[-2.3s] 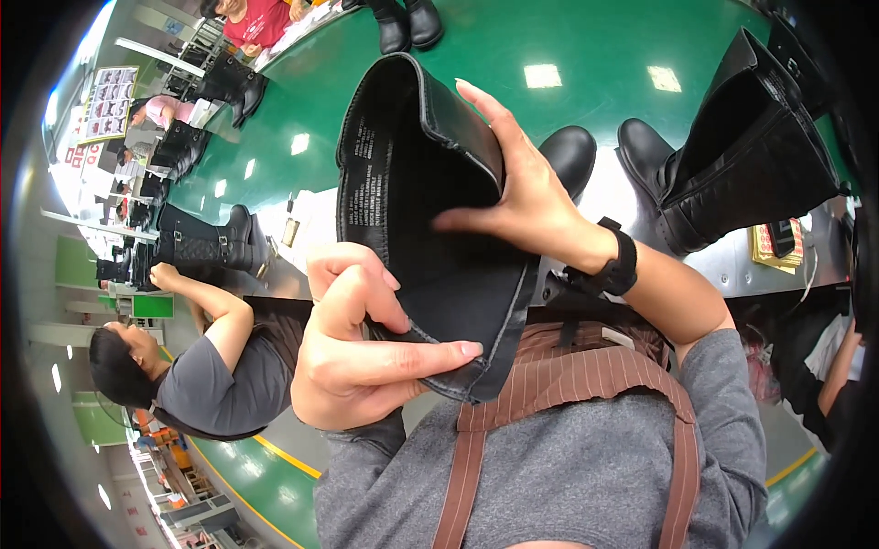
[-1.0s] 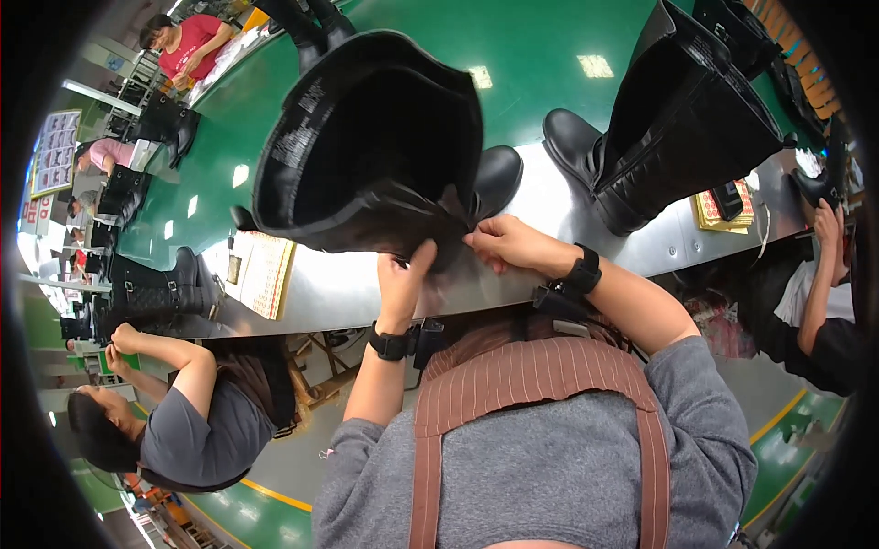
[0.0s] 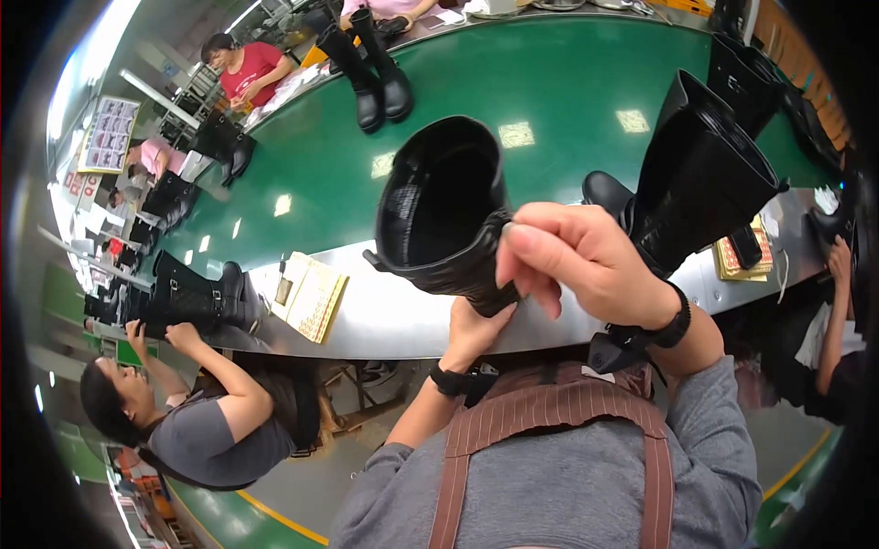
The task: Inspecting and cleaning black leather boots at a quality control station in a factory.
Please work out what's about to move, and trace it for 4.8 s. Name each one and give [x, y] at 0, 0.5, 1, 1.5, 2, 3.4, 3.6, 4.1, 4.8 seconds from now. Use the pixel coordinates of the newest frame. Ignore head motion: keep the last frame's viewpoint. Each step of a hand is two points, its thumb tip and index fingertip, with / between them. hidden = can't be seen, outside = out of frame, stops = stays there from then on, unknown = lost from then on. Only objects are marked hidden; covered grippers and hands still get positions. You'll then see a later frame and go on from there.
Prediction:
tall black quilted leather boot: [450, 220] [481, 221] [495, 222] [439, 246] [438, 235] stops
tall black quilted leather boot: [694, 178] [694, 178] [694, 178] [694, 178] [694, 178] [706, 204] [708, 203] [710, 207] [698, 201]
left hand: [519, 305]/[501, 272] [412, 155]/[399, 105] [406, 163]/[399, 111] [393, 164]/[388, 112] [317, 196]/[290, 152] [673, 135]/[669, 132] [674, 135]/[670, 130] [674, 137]/[672, 135] [631, 269]/[622, 268]
right hand: [515, 236]/[514, 284] [541, 212]/[547, 259] [546, 225]/[552, 270] [593, 420]/[576, 389] [746, 392]/[745, 412] [717, 133]/[710, 149] [718, 134]/[703, 143] [722, 138]/[712, 147] [652, 291]/[655, 258]

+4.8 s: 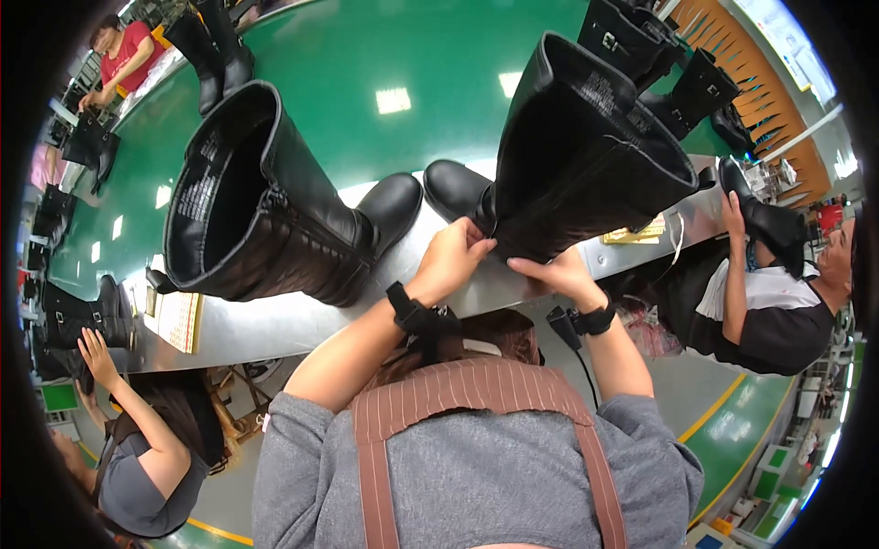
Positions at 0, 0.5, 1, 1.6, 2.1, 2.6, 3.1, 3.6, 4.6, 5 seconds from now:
tall black quilted leather boot: [282, 220] [282, 220] [282, 220] [282, 220] [282, 220] [282, 220] [282, 220] [282, 220] [282, 220] [395, 132]
tall black quilted leather boot: [570, 165] [559, 165] [506, 160] [566, 163] [562, 107] [557, 116] [552, 124] [548, 132] [504, 177] [516, 170]
left hand: [489, 242]/[479, 241] [489, 240]/[490, 263] [475, 141]/[480, 178] [487, 235]/[486, 234] [541, 180]/[515, 107] unknown
right hand: [513, 267]/[515, 230] [512, 260]/[514, 230] [496, 263]/[505, 200] [516, 239]/[517, 211] [506, 241]/[509, 218] [501, 242]/[506, 223] [499, 249]/[499, 220] [534, 265]/[531, 247] [487, 240]/[479, 220] [493, 232]/[471, 217]

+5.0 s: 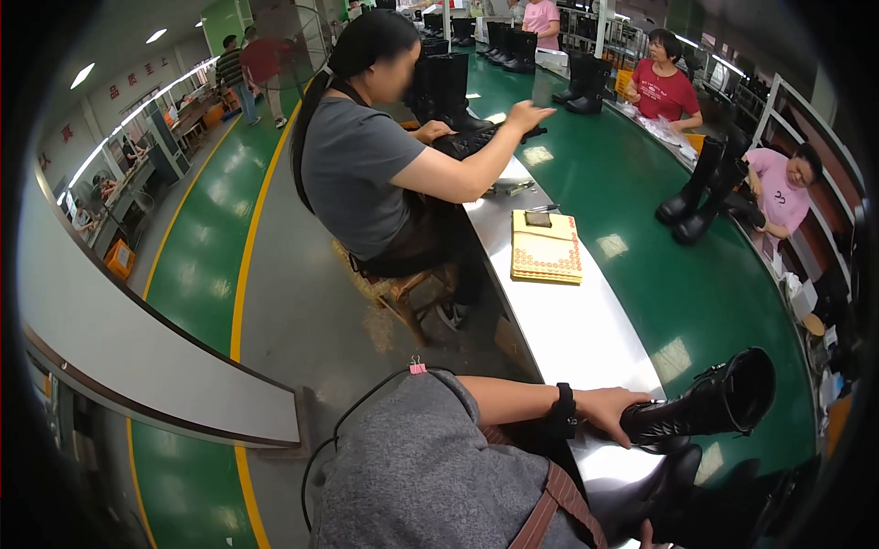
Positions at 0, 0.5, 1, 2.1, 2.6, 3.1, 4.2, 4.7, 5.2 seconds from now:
tall black quilted leather boot: [698, 409] [662, 367] [731, 392] [734, 397] [723, 399] [731, 410] [725, 406] [737, 418] [737, 404]
tall black quilted leather boot: [700, 508] [714, 502] [713, 495] [700, 509] [723, 494] [744, 510] [744, 510] [722, 500] [737, 501]
left hand: [622, 446]/[658, 403] [670, 425]/[682, 417] [659, 415]/[669, 423] [641, 428]/[658, 429] [639, 439]/[655, 425] [639, 454]/[656, 440] [637, 436]/[650, 422] [654, 429]/[664, 428] [652, 437]/[665, 433]
right hand: [659, 512]/[662, 493] [687, 503]/[685, 476] [677, 503]/[677, 477] [650, 516]/[647, 489] [659, 516]/[669, 519] [687, 455]/[701, 456] [671, 539]/[684, 542] [682, 512]/[682, 490] [669, 502]/[670, 481]

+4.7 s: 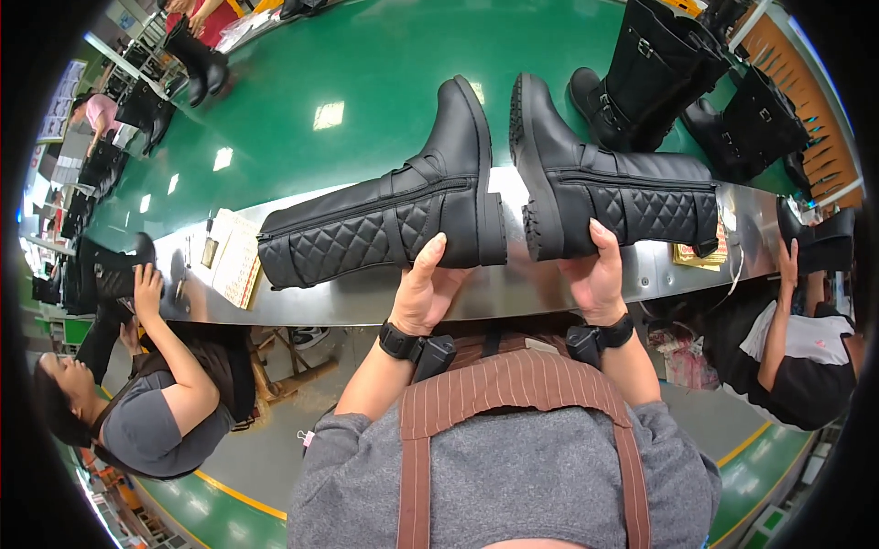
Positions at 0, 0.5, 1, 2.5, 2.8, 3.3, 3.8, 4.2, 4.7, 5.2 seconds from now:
tall black quilted leather boot: [391, 217] [378, 206] [354, 235] [390, 86] [391, 86] [395, 77] [390, 77] [391, 83] [399, 87] [528, 187]
tall black quilted leather boot: [604, 199] [625, 184] [469, 211] [520, 71] [515, 69] [525, 60] [525, 59] [527, 65] [523, 71] [706, 140]
left hand: [441, 241]/[456, 214] [453, 243]/[464, 214] [475, 218]/[468, 178] [377, 194]/[410, 172] [376, 191]/[407, 171] [387, 199]/[404, 174] [388, 202]/[400, 175] [389, 205]/[399, 179] [389, 198]/[410, 174] [434, 216]/[481, 213]
right hand: [595, 224]/[562, 211] [566, 238]/[537, 225] [550, 178]/[556, 127] [572, 176]/[538, 166] [570, 176]/[537, 166] [570, 185]/[540, 172] [570, 185]/[542, 171] [570, 188]/[544, 175] [571, 183]/[541, 170] [573, 252]/[564, 210]

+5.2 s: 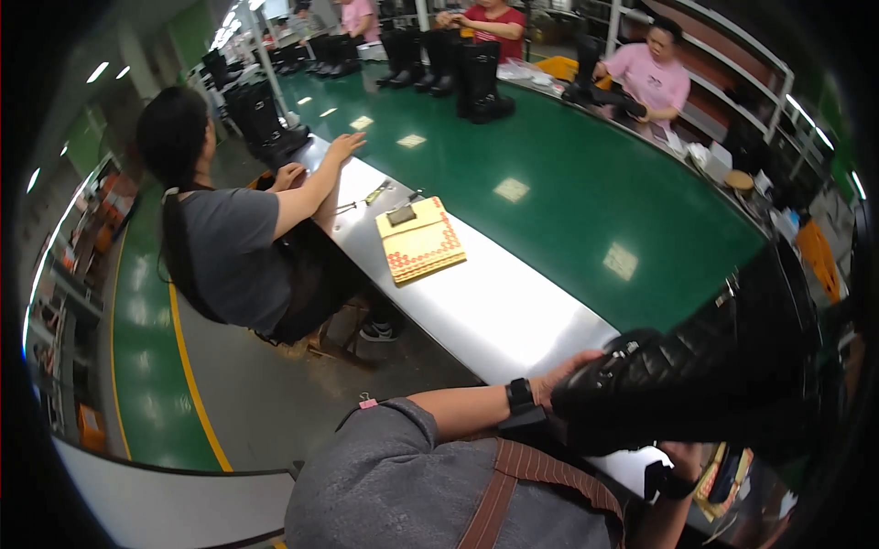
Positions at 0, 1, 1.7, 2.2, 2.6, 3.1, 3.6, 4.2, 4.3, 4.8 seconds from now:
tall black quilted leather boot: [687, 377] [662, 370] [646, 361] [721, 222] [708, 206] [715, 190] stops
tall black quilted leather boot: [776, 405] [707, 399] [687, 378] [702, 196] [690, 191] [689, 176] stops
left hand: [603, 353]/[632, 373] [621, 395]/[641, 332] [587, 277]/[600, 276] [556, 272]/[563, 272] [559, 279]/[564, 279] [560, 278]/[566, 278] [556, 269]/[562, 265] stops
right hand: [648, 438]/[662, 406] [719, 406]/[760, 370] [726, 385]/[742, 352] [739, 167]/[759, 181] [711, 176]/[728, 154] [655, 256]/[661, 243] [644, 341]/[634, 343] [633, 341]/[627, 339] stops

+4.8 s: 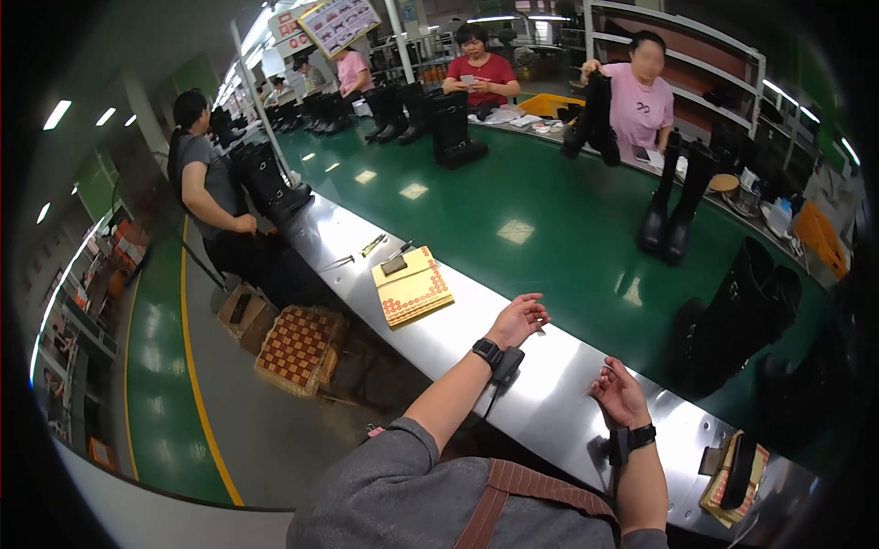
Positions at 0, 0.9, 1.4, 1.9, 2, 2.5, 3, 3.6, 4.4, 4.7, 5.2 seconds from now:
tall black unzipped leather boot: [593, 121] [593, 121] [593, 121] [593, 121] [593, 121] [593, 121] [564, 187] [581, 210] [576, 334] [532, 326] [562, 318]
tall black unzipped leather boot: hidden [616, 209] [616, 209] [616, 209] [616, 209] [616, 209] [613, 191] [608, 223] [633, 377] [654, 398] [708, 413]
left hand: [532, 301]/[539, 295] [539, 301]/[545, 296] [539, 299]/[544, 294] [531, 301]/[535, 296] [536, 302]/[541, 296] [543, 241]/[540, 218] [623, 209]/[585, 183] [598, 226]/[584, 222] [590, 419]/[605, 365] [558, 398]/[535, 364] [550, 394]/[551, 363]
right hand: [617, 361]/[608, 361] [623, 361]/[616, 360] [623, 361]/[616, 358] [617, 362]/[609, 361] [621, 363]/[613, 362] [618, 365]/[609, 363] [605, 373]/[596, 371] [604, 372]/[634, 338] [572, 441]/[598, 405] [611, 424]/[625, 410] [674, 448]/[686, 441]

